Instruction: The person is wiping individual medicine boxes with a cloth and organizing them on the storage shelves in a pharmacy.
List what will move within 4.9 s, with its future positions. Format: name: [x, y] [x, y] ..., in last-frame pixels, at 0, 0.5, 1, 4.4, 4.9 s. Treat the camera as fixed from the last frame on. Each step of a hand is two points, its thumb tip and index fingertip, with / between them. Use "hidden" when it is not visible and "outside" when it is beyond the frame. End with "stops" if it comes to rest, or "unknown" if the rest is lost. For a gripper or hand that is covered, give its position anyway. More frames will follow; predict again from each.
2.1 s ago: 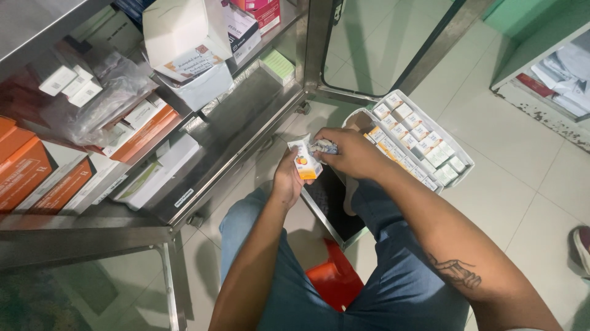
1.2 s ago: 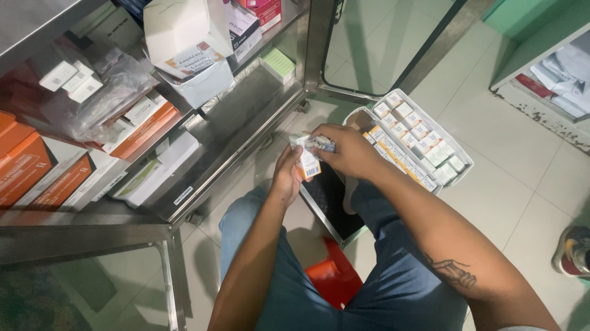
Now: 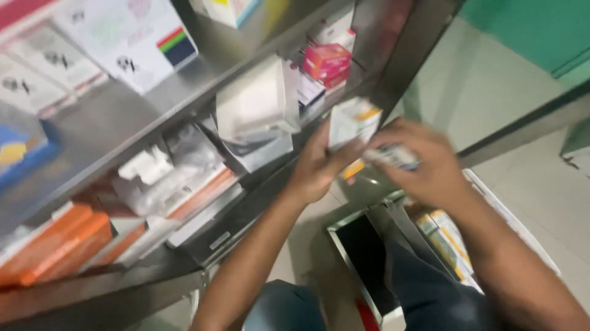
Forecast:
crumpled blue and white cloth: [394, 157] [417, 192] hidden hidden hidden
left hand: [364, 141]/[362, 119] [314, 232]/[310, 54] unknown
right hand: [371, 160]/[367, 144] [360, 186]/[363, 166] unknown

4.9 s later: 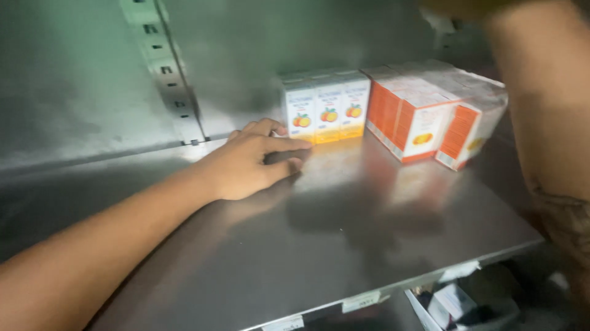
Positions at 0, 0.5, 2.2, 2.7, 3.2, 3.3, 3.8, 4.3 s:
crumpled blue and white cloth: hidden [499, 51] hidden hidden hidden hidden outside outside
left hand: [297, 165]/[306, 146] [282, 157]/[292, 148] unknown

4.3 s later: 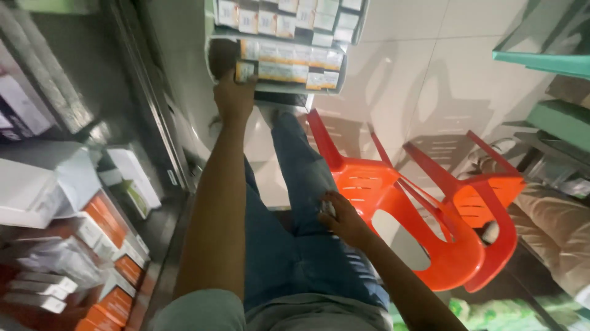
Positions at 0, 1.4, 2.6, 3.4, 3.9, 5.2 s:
crumpled blue and white cloth: [328, 211] outside outside outside outside outside
white and orange multivitamin box: [245, 72] outside outside outside outside outside
left hand: [257, 74]/[238, 67] outside outside outside outside outside
right hand: [318, 212]/[322, 196] outside outside outside outside outside

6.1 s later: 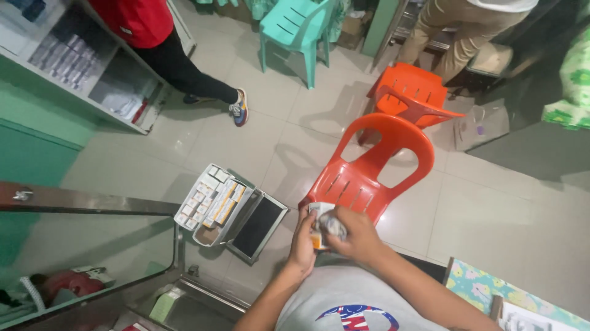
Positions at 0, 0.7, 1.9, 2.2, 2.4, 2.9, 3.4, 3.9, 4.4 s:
crumpled blue and white cloth: [333, 226] [278, 257] [262, 297] [258, 305] [258, 312] [268, 311] [278, 299] [283, 298] [312, 272]
white and orange multivitamin box: [320, 225] [272, 238] [249, 296] [248, 296] [248, 298] [258, 299] [264, 301] [271, 297] [297, 263]
left hand: [315, 211]/[318, 204] [264, 233]/[267, 226] [237, 283]/[248, 267] [235, 285]/[248, 265] [236, 285]/[251, 266] [248, 286]/[261, 268] [253, 286]/[269, 269] [263, 280]/[277, 265] [289, 254]/[298, 239]
right hand: [329, 231]/[328, 219] [278, 261]/[272, 246] [254, 303]/[252, 292] [249, 311]/[247, 300] [253, 315]/[247, 304] [262, 316]/[258, 302] [270, 304]/[266, 292] [281, 303]/[274, 289] [309, 281]/[303, 266]

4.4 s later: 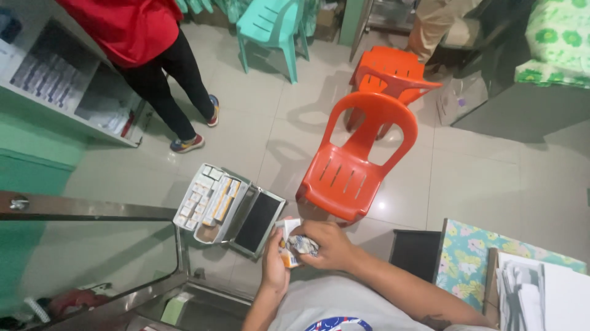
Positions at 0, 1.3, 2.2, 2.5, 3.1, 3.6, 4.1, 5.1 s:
crumpled blue and white cloth: [302, 245] [348, 204] [343, 212] [347, 207] [345, 204] [351, 194] [331, 214] [349, 190]
white and orange multivitamin box: [289, 243] [330, 203] [338, 192] [338, 192] [338, 191] [336, 192] [332, 192] [330, 196]
left hand: [281, 235]/[289, 220] [327, 190]/[333, 189] [330, 179]/[344, 176] [330, 178]/[342, 176] [333, 179]/[344, 174] [336, 179]/[345, 172] [325, 179]/[338, 176] [330, 180]/[338, 173]
right hand: [300, 253]/[294, 240] [337, 206]/[337, 196] [341, 215]/[337, 200] [343, 212]/[341, 195] [339, 207]/[339, 190] [344, 200]/[344, 183] [330, 222]/[327, 204] [340, 197]/[342, 181]

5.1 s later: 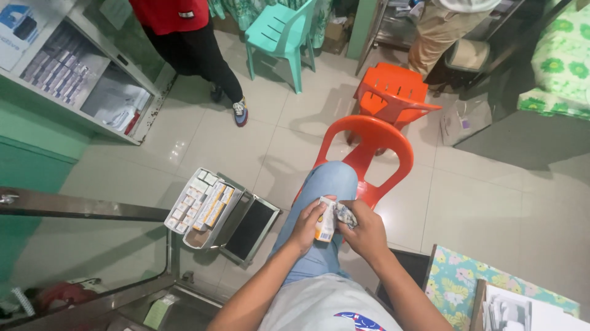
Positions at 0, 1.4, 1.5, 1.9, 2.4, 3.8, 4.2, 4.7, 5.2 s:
crumpled blue and white cloth: [346, 215] [343, 218] [343, 218] [337, 221] [330, 230] [330, 225] [349, 211] [334, 224] [356, 206]
white and orange multivitamin box: [325, 220] [328, 219] [328, 219] [328, 213] [330, 206] [332, 205] [334, 212] [330, 202] [334, 210]
left hand: [327, 204]/[335, 196] [327, 202]/[340, 198] [328, 202]/[341, 198] [324, 199]/[338, 196] [325, 192]/[340, 191] [331, 189]/[342, 194] [338, 194]/[345, 192] [329, 189]/[340, 192] [337, 198]/[345, 192]
right hand: [336, 222]/[339, 205] [341, 224]/[337, 208] [341, 224]/[337, 207] [334, 228]/[332, 212] [328, 237]/[325, 225] [319, 229]/[327, 216] [341, 213]/[346, 201] [321, 226]/[328, 216] [349, 211]/[352, 197]

